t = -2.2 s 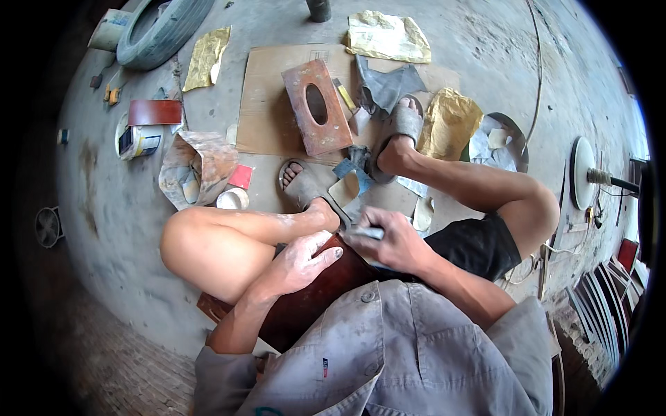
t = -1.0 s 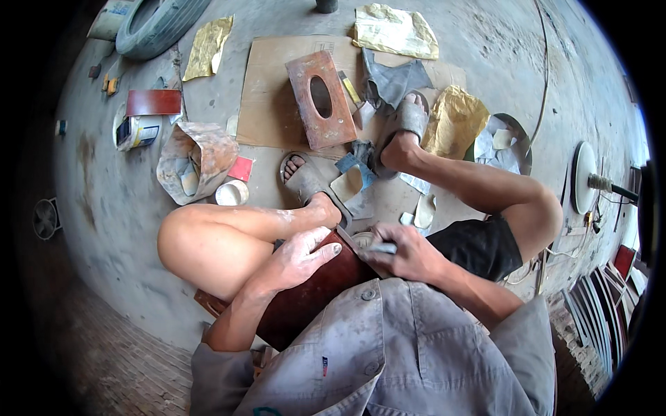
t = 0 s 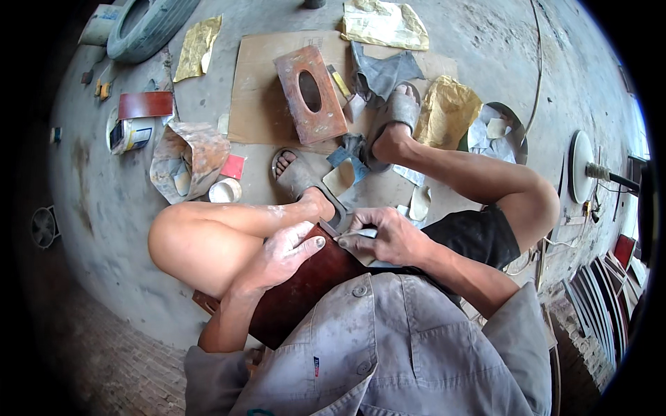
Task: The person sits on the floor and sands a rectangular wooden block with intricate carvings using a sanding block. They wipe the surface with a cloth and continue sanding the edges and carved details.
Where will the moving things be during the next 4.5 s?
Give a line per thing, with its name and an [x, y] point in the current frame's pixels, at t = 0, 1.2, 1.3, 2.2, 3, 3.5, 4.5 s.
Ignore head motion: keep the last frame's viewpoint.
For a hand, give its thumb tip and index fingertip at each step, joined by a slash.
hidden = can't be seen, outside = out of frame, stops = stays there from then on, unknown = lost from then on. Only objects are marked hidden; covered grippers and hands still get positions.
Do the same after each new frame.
flat red lacquered wooden panel: [302, 283] [305, 277] [303, 277] [327, 182] [323, 193] [268, 163] [271, 163]
folded pale sandpaper piece: [360, 243] [374, 249] [370, 247] [398, 208] [388, 221] [380, 233] [377, 236]
left hand: [322, 241]/[317, 244] [315, 235]/[318, 229] [317, 234]/[319, 228] [310, 199]/[322, 182] [318, 212]/[321, 197] [316, 232]/[329, 205] [314, 244]/[328, 222]
right hand: [351, 249]/[366, 244] [361, 244]/[367, 241] [361, 244]/[365, 240] [383, 186]/[378, 159] [375, 191]/[371, 176] [363, 202]/[350, 203] [359, 202]/[344, 214]

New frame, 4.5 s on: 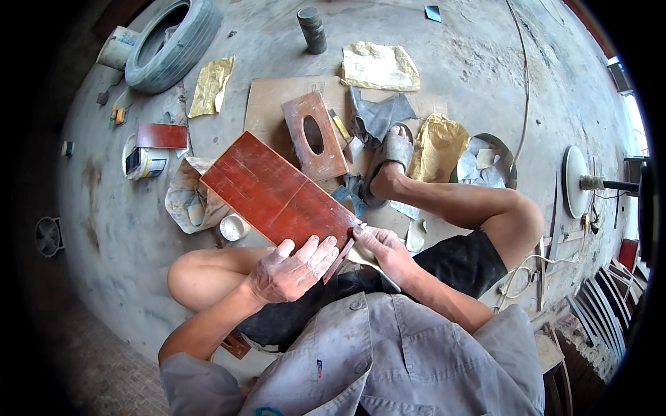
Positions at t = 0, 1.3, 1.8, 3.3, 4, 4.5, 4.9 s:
flat red lacquered wooden panel: [279, 200] [177, 173] [203, 162] [229, 169] stops
folded pale sandpaper piece: [370, 262] [469, 148] [426, 139] [493, 89] [437, 246] [454, 226] [454, 226]
left hand: [315, 270]/[327, 250] [157, 167]/[167, 168] [185, 163]/[191, 161] [247, 176]/[255, 181] [307, 193]/[302, 200] [299, 190]/[292, 195] [307, 196]/[298, 199]
right hand: [354, 233]/[341, 244] [457, 113]/[450, 111] [429, 104]/[414, 97] [509, 75]/[503, 69] [449, 245]/[450, 243] [412, 246]/[422, 242] [417, 239]/[425, 236]

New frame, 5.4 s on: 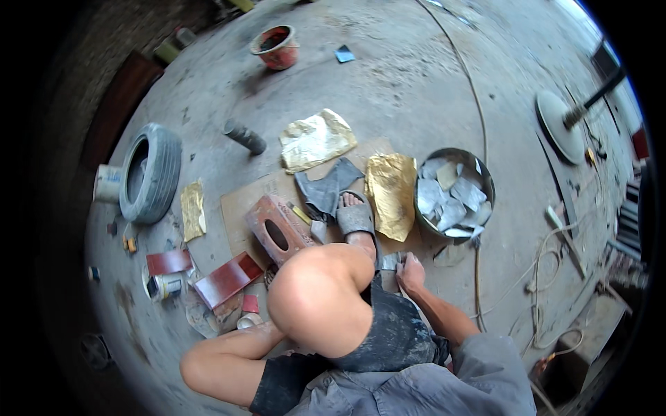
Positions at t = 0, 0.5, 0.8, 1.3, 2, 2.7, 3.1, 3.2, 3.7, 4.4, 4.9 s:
carved wooden tissue box: [279, 229] [279, 229] [279, 229] [279, 229] [280, 238] [279, 235] [284, 241] [290, 237] [282, 237] [288, 235] [291, 236]
left hand: [322, 292]/[316, 293] [333, 304]/[328, 302] [324, 331]/[323, 326] [276, 332]/[281, 329] [297, 249]/[287, 260] [278, 256]/[275, 250] [285, 251]/[287, 246] [285, 249]/[285, 243] [280, 249]/[284, 242] [288, 250]/[288, 242] [287, 251]/[294, 246]
right hand: [396, 265]/[403, 261] [414, 273]/[419, 273] [426, 276]/[430, 276] [409, 181]/[411, 181] [338, 216]/[338, 216] [323, 235]/[312, 227] [329, 228]/[326, 222] [331, 218]/[328, 209] [329, 228]/[327, 224] [341, 284]/[347, 275] [354, 279]/[363, 271]

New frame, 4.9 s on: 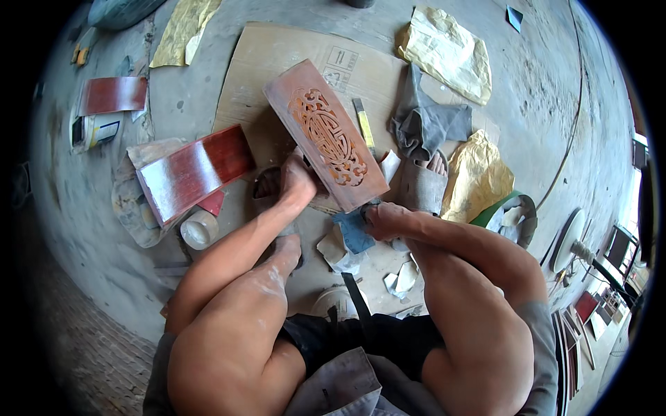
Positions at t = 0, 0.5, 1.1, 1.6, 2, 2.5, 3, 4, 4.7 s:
carved wooden tissue box: [327, 135] [329, 137] [296, 128] [312, 124] [321, 129] [310, 124] [330, 138] [327, 124] [336, 135]
grey and tan sandpaper sheet: [332, 248] [332, 248] [362, 203] [433, 132] [418, 140] [427, 134] [420, 140] [357, 159] [358, 98]
blue sandpaper piece: [354, 231] [356, 216] [356, 229] stops
left hand: [307, 149]/[318, 146] [326, 159]/[317, 145] [317, 152]/[307, 139] [320, 159]/[324, 153] [301, 123]/[285, 105] [286, 125]/[275, 141] [312, 142]/[302, 159] [359, 173]/[358, 183] [350, 128]/[310, 97]
right hand: [365, 231]/[377, 226] [364, 246]/[349, 239] [381, 191]/[380, 184] [444, 142]/[443, 138] [437, 150]/[425, 145] [441, 145]/[431, 145] [429, 154]/[427, 152] [383, 169]/[377, 176] [379, 108]/[364, 68]

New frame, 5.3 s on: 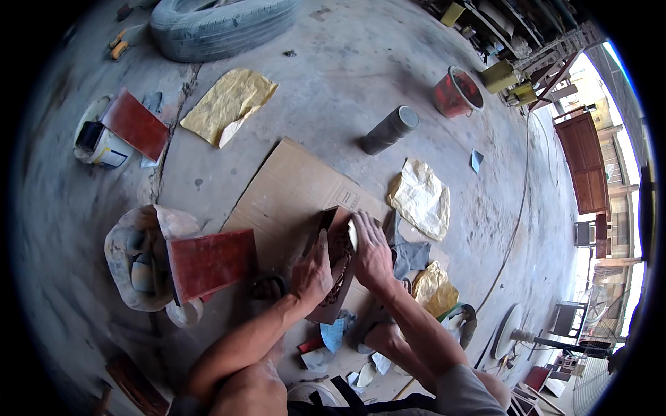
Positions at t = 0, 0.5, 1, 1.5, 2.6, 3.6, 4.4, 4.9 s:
grey and tan sandpaper sheet: [353, 235] [340, 224] [354, 233] [337, 265] [347, 261] [356, 244] [356, 275] [355, 282]
left hand: [345, 261]/[321, 229] [346, 262]/[324, 229] [333, 272]/[320, 260] [330, 271]/[320, 263] stops
right hand: [352, 245]/[357, 212] [347, 239]/[344, 205] [357, 239]/[349, 208] [348, 258]/[335, 233] [359, 257]/[348, 231] [357, 254]/[358, 221] [354, 263]/[365, 237] [350, 283]/[358, 253]

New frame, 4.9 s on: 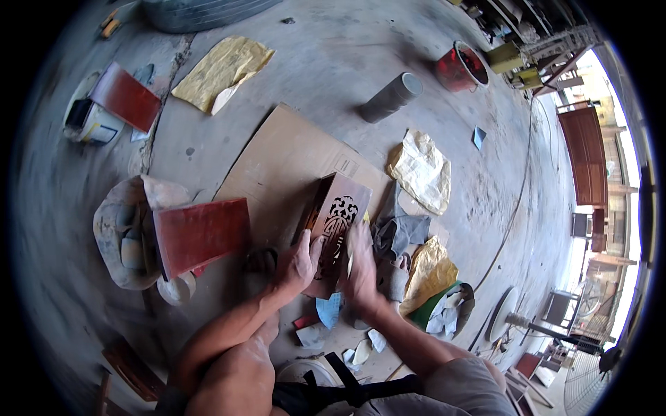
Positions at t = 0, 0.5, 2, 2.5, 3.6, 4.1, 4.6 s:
grey and tan sandpaper sheet: [351, 255] [368, 224] [339, 268] [346, 229] [327, 278] [333, 317] [304, 311]
left hand: [323, 241]/[313, 233] [326, 242]/[316, 233] [324, 242]/[316, 236] [308, 298]/[300, 291] [301, 288]/[296, 279] [308, 292]/[311, 284] [308, 291]/[309, 279]
right hand: [346, 256]/[354, 224] [367, 243]/[359, 211] [354, 253]/[334, 229] [355, 233]/[337, 208] [343, 280]/[315, 262] [342, 310]/[323, 294] [318, 307]/[299, 289]

